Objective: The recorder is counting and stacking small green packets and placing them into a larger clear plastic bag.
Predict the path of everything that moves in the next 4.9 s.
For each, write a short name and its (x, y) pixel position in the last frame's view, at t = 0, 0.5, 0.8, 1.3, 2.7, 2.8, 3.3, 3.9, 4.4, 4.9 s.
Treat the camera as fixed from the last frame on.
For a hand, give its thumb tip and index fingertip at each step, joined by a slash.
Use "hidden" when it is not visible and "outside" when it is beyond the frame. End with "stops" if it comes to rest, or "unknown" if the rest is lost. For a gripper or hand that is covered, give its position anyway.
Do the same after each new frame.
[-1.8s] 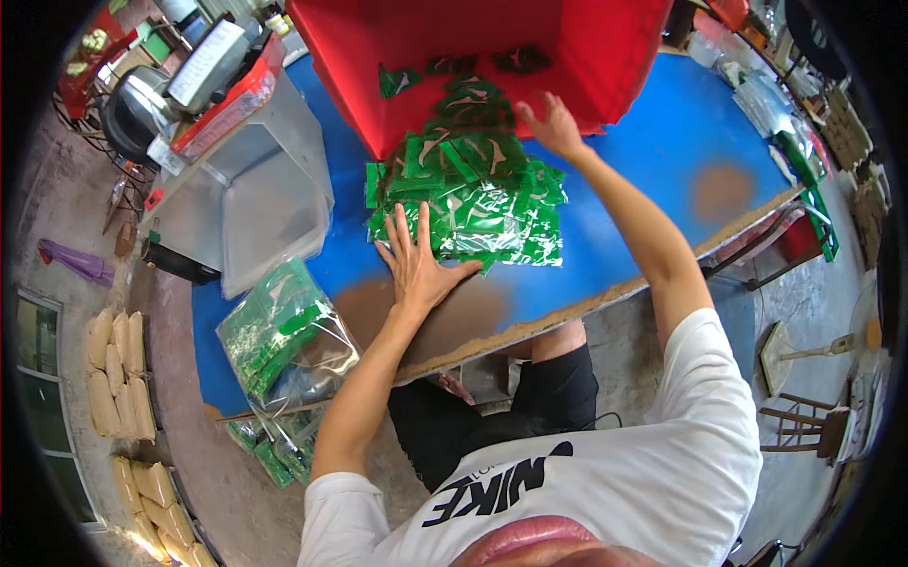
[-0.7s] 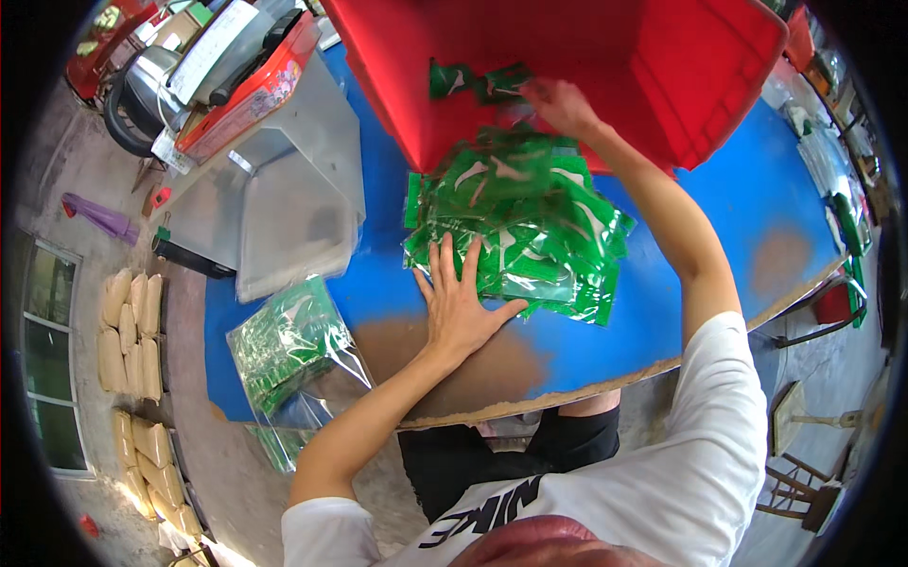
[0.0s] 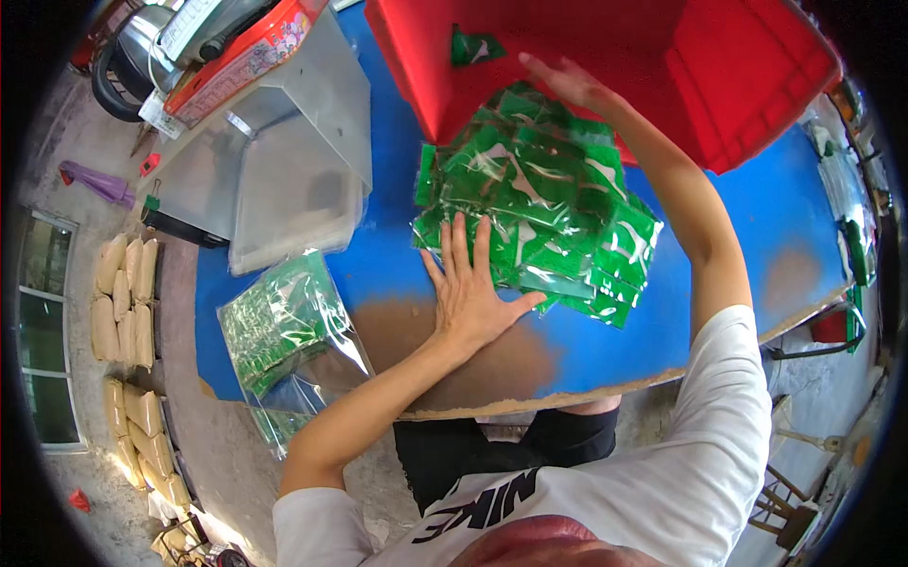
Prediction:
pile of green packets: (532, 201) (532, 201) (532, 201) (532, 201) (507, 199) (506, 194) (498, 195) (593, 78) (544, 217) (525, 258)
right hand: (513, 70)/(531, 74) (501, 39)/(502, 38) (541, 59)/(536, 62) (487, 50)/(504, 47) (571, 134)/(586, 148) (554, 129)/(564, 148) (544, 161)/(523, 174) (600, 154)/(584, 116) (539, 176)/(557, 114) (540, 233)/(569, 195)

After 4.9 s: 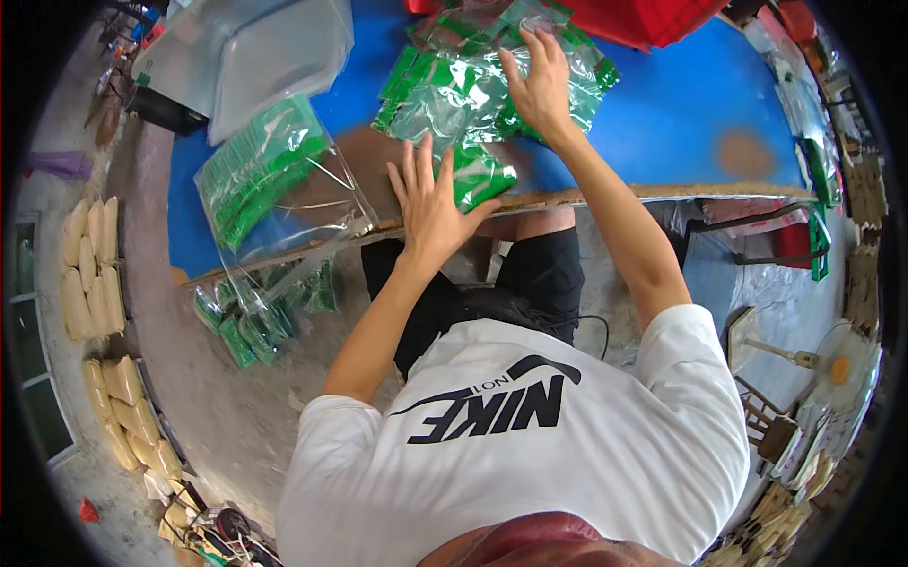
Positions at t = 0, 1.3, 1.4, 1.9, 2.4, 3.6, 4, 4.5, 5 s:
pile of green packets: (482, 82) (517, 75) stops
stack of green packets: hidden (396, 207) (391, 205) (381, 236) (393, 228) (389, 229) (377, 234) (381, 233) (397, 231)
left hand: (491, 202)/(450, 150) (360, 240)/(408, 200) (393, 224)/(409, 203) (390, 261)/(387, 236) (403, 253)/(402, 229) (405, 250)/(401, 225) (392, 264)/(384, 237) (397, 253)/(393, 230) (408, 258)/(405, 230)
right hand: (494, 61)/(517, 34) (433, 248)/(420, 212) (428, 249)/(415, 219) (449, 213)/(444, 181) (421, 124)/(446, 102) (415, 173)/(424, 176) (430, 179)/(448, 175) (415, 161)/(429, 136) (659, 136)/(613, 115)

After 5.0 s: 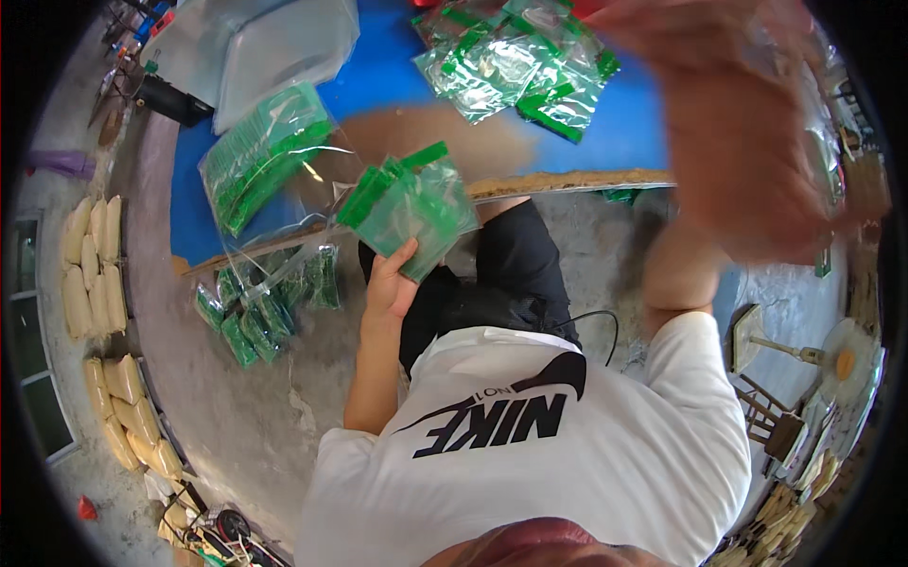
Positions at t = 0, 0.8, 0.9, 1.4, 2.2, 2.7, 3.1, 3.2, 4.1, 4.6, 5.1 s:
stack of green packets: (409, 210) (431, 210) (438, 218) (420, 210) (408, 206) (387, 212) (417, 208) (414, 212) (441, 194) (439, 206) (433, 205)
left hand: (419, 236)/(417, 210) (434, 249)/(425, 216) (436, 257)/(429, 225) (421, 245)/(418, 216) (420, 231)/(419, 210) (404, 239)/(397, 212) (422, 239)/(421, 213) (416, 244)/(417, 215) (437, 233)/(446, 209) (428, 246)/(433, 221) (422, 245)/(428, 219)
right hand: (667, 105)/(622, 87) (834, 296)/(854, 245) (829, 337)/(865, 299) unknown

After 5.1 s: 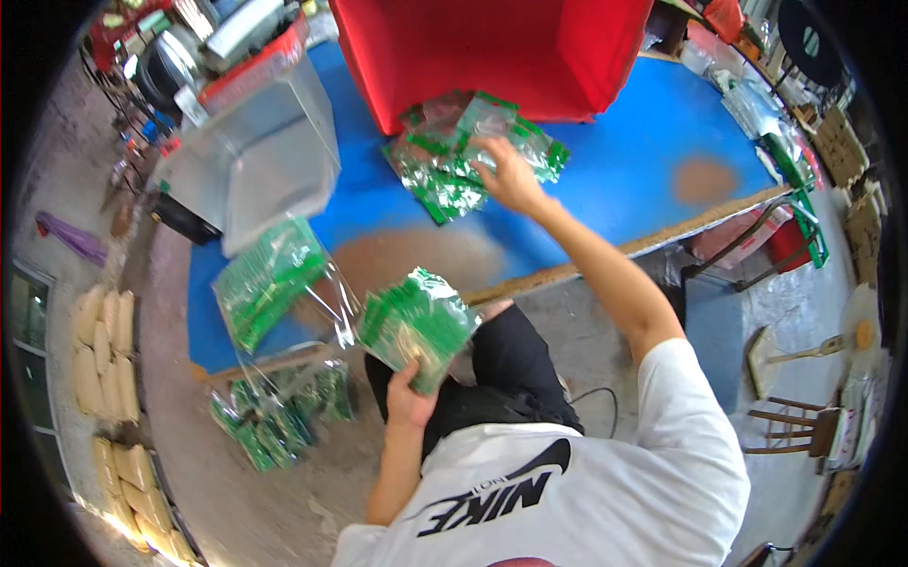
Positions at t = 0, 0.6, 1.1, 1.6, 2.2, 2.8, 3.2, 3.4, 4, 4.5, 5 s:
stack of green packets: (418, 326) (401, 346) (412, 343) (413, 344) (377, 355) (386, 352) (392, 348) (389, 342) (384, 340) (393, 335) (414, 344)
left hand: (414, 363)/(417, 339) (405, 379)/(406, 350) (412, 382)/(416, 351) (413, 383)/(417, 351) (388, 389)/(385, 360) (390, 396)/(393, 361) (397, 390)/(400, 358) (399, 381)/(401, 350) (391, 378)/(392, 349) (393, 380)/(402, 347) (408, 396)/(421, 353)
right hand: (474, 177)/(477, 152) (455, 250)/(454, 215) (465, 293)/(460, 254) (441, 241)/(439, 200) (435, 312)/(418, 309) (409, 303)/(406, 262) (436, 270)/(427, 243) (438, 317)/(420, 301) (418, 284)/(430, 282) (442, 299)/(441, 289) (473, 288)/(480, 259)

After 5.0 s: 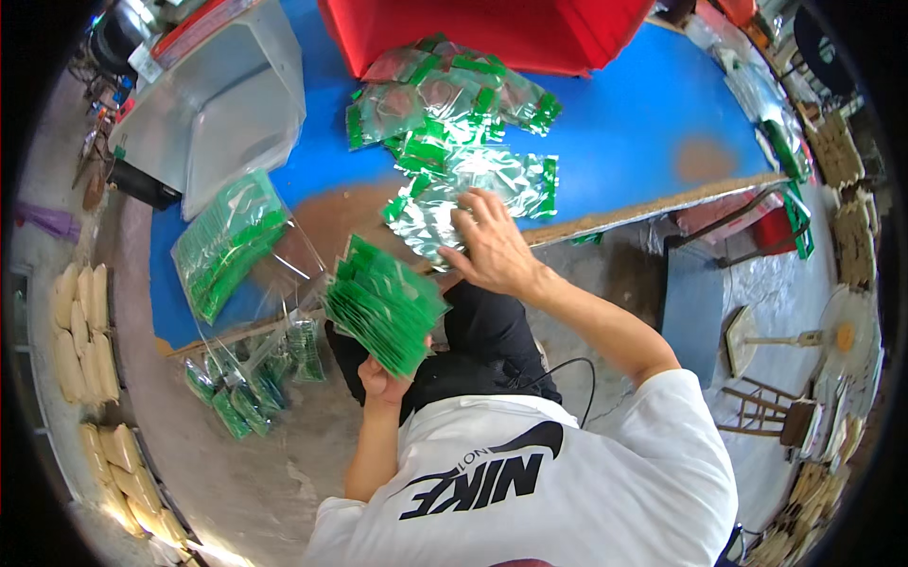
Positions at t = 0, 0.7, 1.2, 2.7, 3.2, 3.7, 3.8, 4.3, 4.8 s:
stack of green packets: (383, 305) (366, 305) (359, 310) (347, 199) (355, 205) (353, 214) stops
left hand: (377, 362)/(391, 315) (358, 357)/(369, 325) (344, 366)/(358, 333) (372, 241)/(311, 181) (378, 242)/(331, 187) (383, 252)/(365, 216) (382, 251)/(363, 216) (380, 250)/(365, 222) (372, 246)/(350, 207)
right hand: (449, 245)/(457, 213) (444, 275)/(416, 257) (423, 237)/(410, 233) (374, 250)/(375, 153) (380, 253)/(376, 167) (384, 259)/(379, 185) (380, 256)/(379, 184) (387, 258)/(387, 184) (385, 260)/(376, 190)

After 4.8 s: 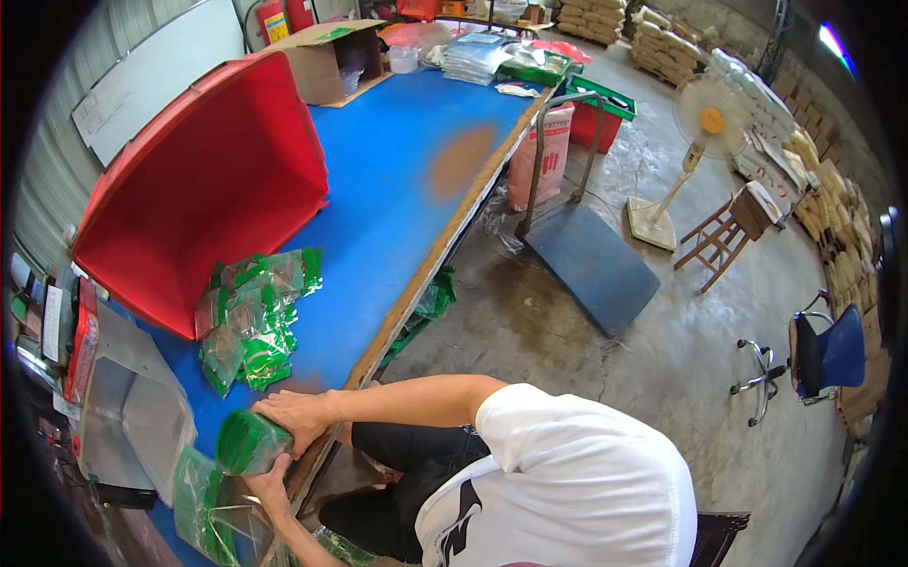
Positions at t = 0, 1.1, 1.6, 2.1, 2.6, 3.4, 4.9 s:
stack of green packets: (253, 442) (251, 495) (298, 537) (297, 508) (259, 417) (244, 471) (268, 510)
large clear plastic bag of packets: (210, 510) (210, 510) (210, 510) (210, 510) (210, 510) (211, 509) (251, 478)
left hand: (284, 454)/(251, 438) (263, 504)/(247, 478) (265, 500)/(239, 482) (301, 524)/(259, 516) (277, 565)/(233, 550) (220, 507)/(215, 511) (202, 514)/(201, 493)
right hand: (301, 456)/(255, 416) (256, 435)/(275, 455) (287, 497)/(286, 530) (327, 527)/(277, 469) (284, 431)/(256, 375) (247, 484)/(243, 462) (245, 470)/(239, 439)

